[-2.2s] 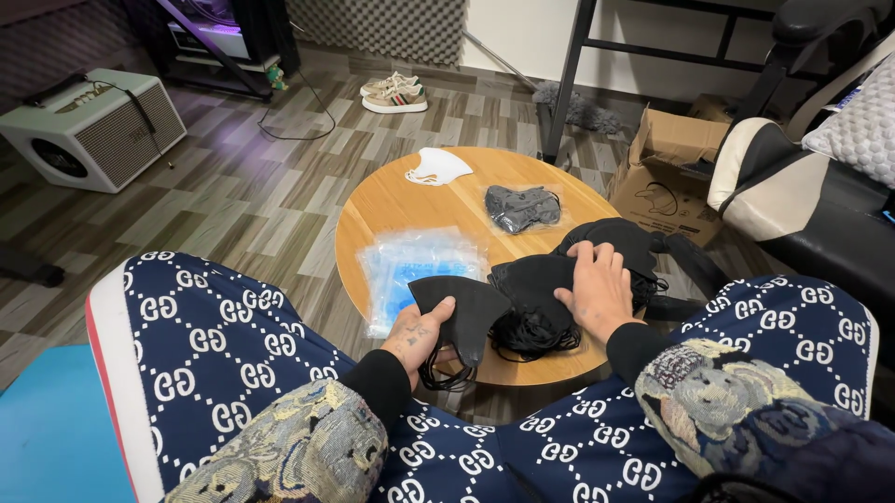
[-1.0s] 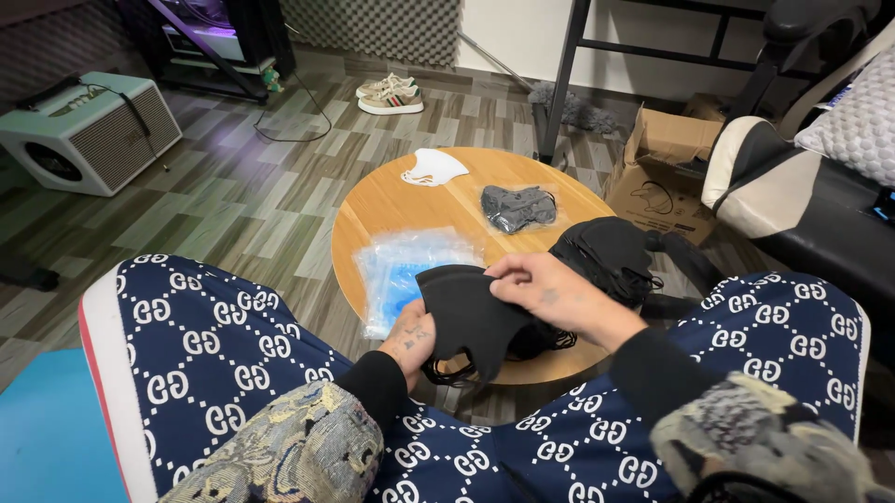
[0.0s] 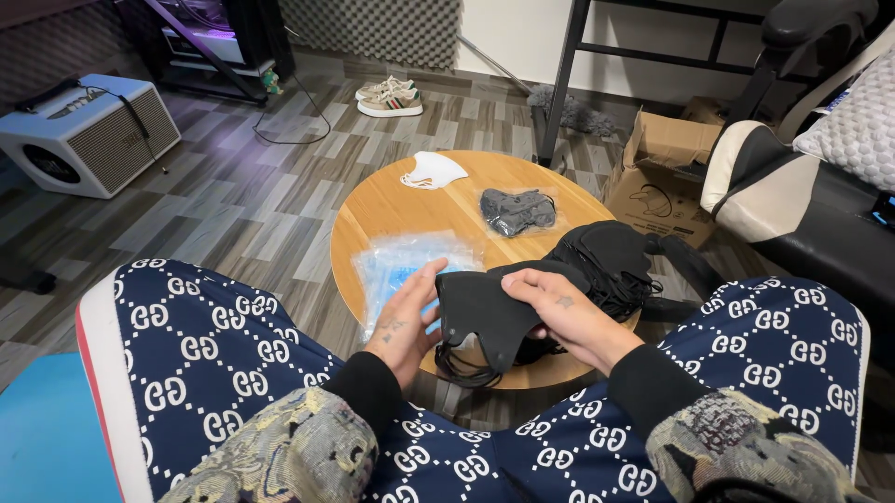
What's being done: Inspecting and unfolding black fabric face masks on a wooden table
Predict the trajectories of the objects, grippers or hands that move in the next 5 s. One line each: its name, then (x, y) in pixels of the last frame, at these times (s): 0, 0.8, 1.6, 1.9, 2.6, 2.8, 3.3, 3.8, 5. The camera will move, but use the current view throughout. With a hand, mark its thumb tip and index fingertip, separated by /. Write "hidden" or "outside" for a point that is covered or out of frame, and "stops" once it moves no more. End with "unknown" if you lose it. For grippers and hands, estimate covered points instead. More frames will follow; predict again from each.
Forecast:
stack of black face masks: (484, 312) (479, 310) (463, 312) (462, 312) (460, 309) (459, 310) (459, 310) (475, 311) (474, 305)
black face mask: hidden hidden (531, 284) (531, 284) (549, 283) (575, 270) (475, 308) (482, 307) hidden
left hand: (437, 268)/(451, 266) (480, 301)/(479, 320) (460, 300)/(448, 310) (457, 301)/(448, 312) (456, 300)/(444, 310) (456, 296)/(446, 307) (476, 300)/(477, 308) (467, 262)/(478, 295) (430, 261)/(450, 256)
right hand: (504, 282)/(494, 293) (490, 272)/(484, 284) (546, 306)/(560, 260) (554, 294)/(566, 264) (573, 269)/(572, 261) (599, 244)/(596, 240) (499, 286)/(497, 280) (503, 289)/(507, 284) (496, 282)/(481, 292)

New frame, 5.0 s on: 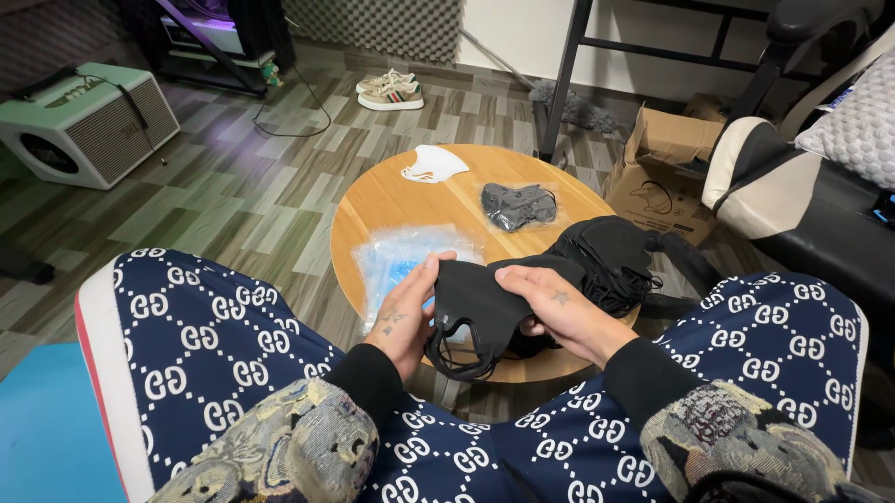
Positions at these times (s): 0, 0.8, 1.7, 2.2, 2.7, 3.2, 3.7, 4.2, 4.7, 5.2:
stack of black face masks: (477, 300) (460, 302) (462, 304) (460, 292) (449, 290) (464, 301) (480, 299) (480, 303) (478, 301) (466, 302)
black face mask: hidden (530, 280) (539, 280) (560, 288) (476, 301) (475, 297) hidden hidden hidden hidden
left hand: (433, 255)/(452, 251) (458, 293)/(446, 302) (455, 294)/(447, 300) (459, 282)/(455, 290) (455, 284)/(457, 291) (465, 267)/(471, 284) (470, 276)/(477, 298) (435, 260)/(455, 254) (481, 291)/(482, 307) (462, 293)/(457, 304)
right hand: (499, 277)/(484, 287) (546, 285)/(549, 265) (567, 271)/(571, 262) (594, 259)/(587, 258) (517, 291)/(507, 284) (499, 279)/(504, 273) (498, 271)/(493, 279) (498, 275)/(485, 290) (494, 271)/(487, 278) (549, 289)/(562, 256)

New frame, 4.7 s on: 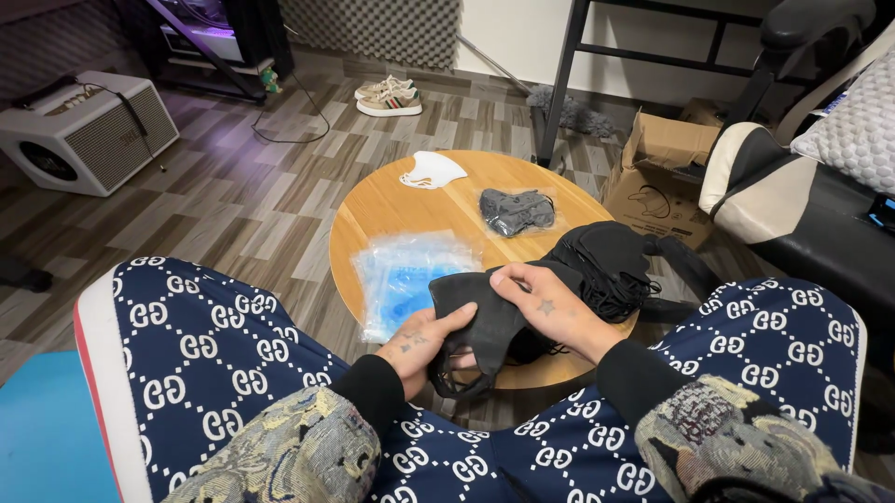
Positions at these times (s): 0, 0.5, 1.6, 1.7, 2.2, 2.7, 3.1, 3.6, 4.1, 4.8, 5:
stack of black face masks: (478, 310) (466, 311) (464, 304) (463, 305) (455, 305) (467, 313) (479, 312) (489, 314) (487, 307) (465, 306) (465, 307)
black face mask: hidden (529, 285) (569, 272) (578, 282) (482, 319) (482, 310) hidden hidden hidden hidden hidden
left hand: (482, 301)/(482, 316) (462, 302)/(457, 313) (462, 295)/(456, 304) (461, 295)/(454, 303) (472, 301)/(475, 311) (474, 288)/(479, 307) (477, 292)/(489, 316) (440, 269)/(456, 265) (451, 259)/(463, 272) (463, 302)/(459, 311) (463, 304)/(459, 313)
right hand: (494, 280)/(487, 287) (548, 297)/(561, 264) (601, 248)/(596, 241) (609, 254)/(603, 249) (518, 297)/(512, 294) (508, 289)/(513, 287) (504, 288)/(509, 282) (500, 280)/(491, 298) (498, 274)/(488, 288) (546, 295)/(555, 262) (548, 304)/(560, 263)

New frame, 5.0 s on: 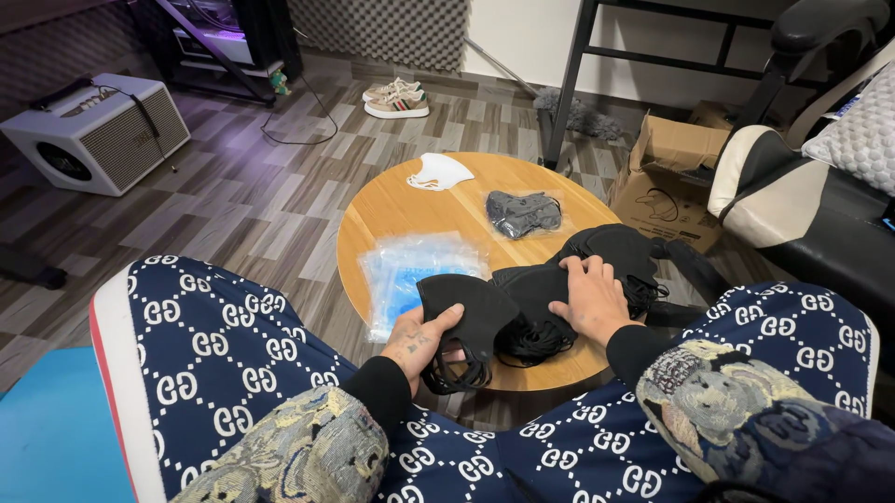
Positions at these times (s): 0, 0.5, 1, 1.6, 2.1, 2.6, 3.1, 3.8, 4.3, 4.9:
stack of black face masks: (470, 309) (470, 309) (466, 308) (457, 309) (472, 315) (489, 317) (488, 315) (486, 311) (466, 309) (470, 311)
black face mask: (534, 288) (545, 291) (576, 281) (482, 318) (489, 314) hidden hidden hidden hidden hidden
left hand: (468, 306)/(464, 314) (466, 307)/(463, 316) (465, 300)/(460, 307) (475, 303)/(476, 310) (460, 275)/(474, 306) (481, 288)/(483, 300) (444, 277)/(460, 272) (482, 280)/(482, 297) (470, 302)/(456, 307) (472, 305)/(461, 310)
right hand: (554, 307)/(565, 266) (566, 279)/(568, 273) (595, 253)/(591, 248) (509, 299)/(507, 294) (509, 295)/(515, 292) (502, 286)/(495, 293) (501, 288)/(487, 304) (496, 279)/(490, 291) (538, 290)/(541, 274) (555, 305)/(569, 268)

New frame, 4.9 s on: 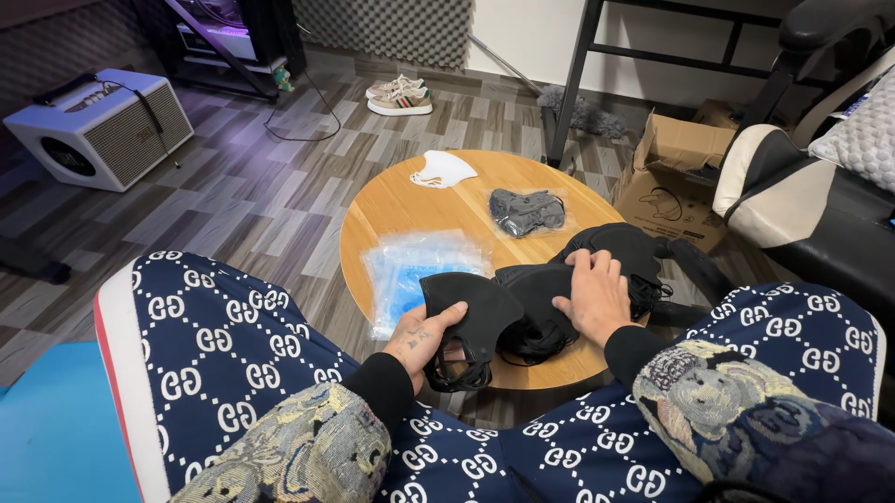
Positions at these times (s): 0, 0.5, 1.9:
black face mask: (537, 288) (546, 283) (483, 312)
left hand: (474, 301)/(463, 307) (473, 302)/(464, 308) (473, 303)/(479, 296)
right hand: (558, 302)/(572, 266) (572, 270)/(571, 259) (502, 286)/(515, 289)

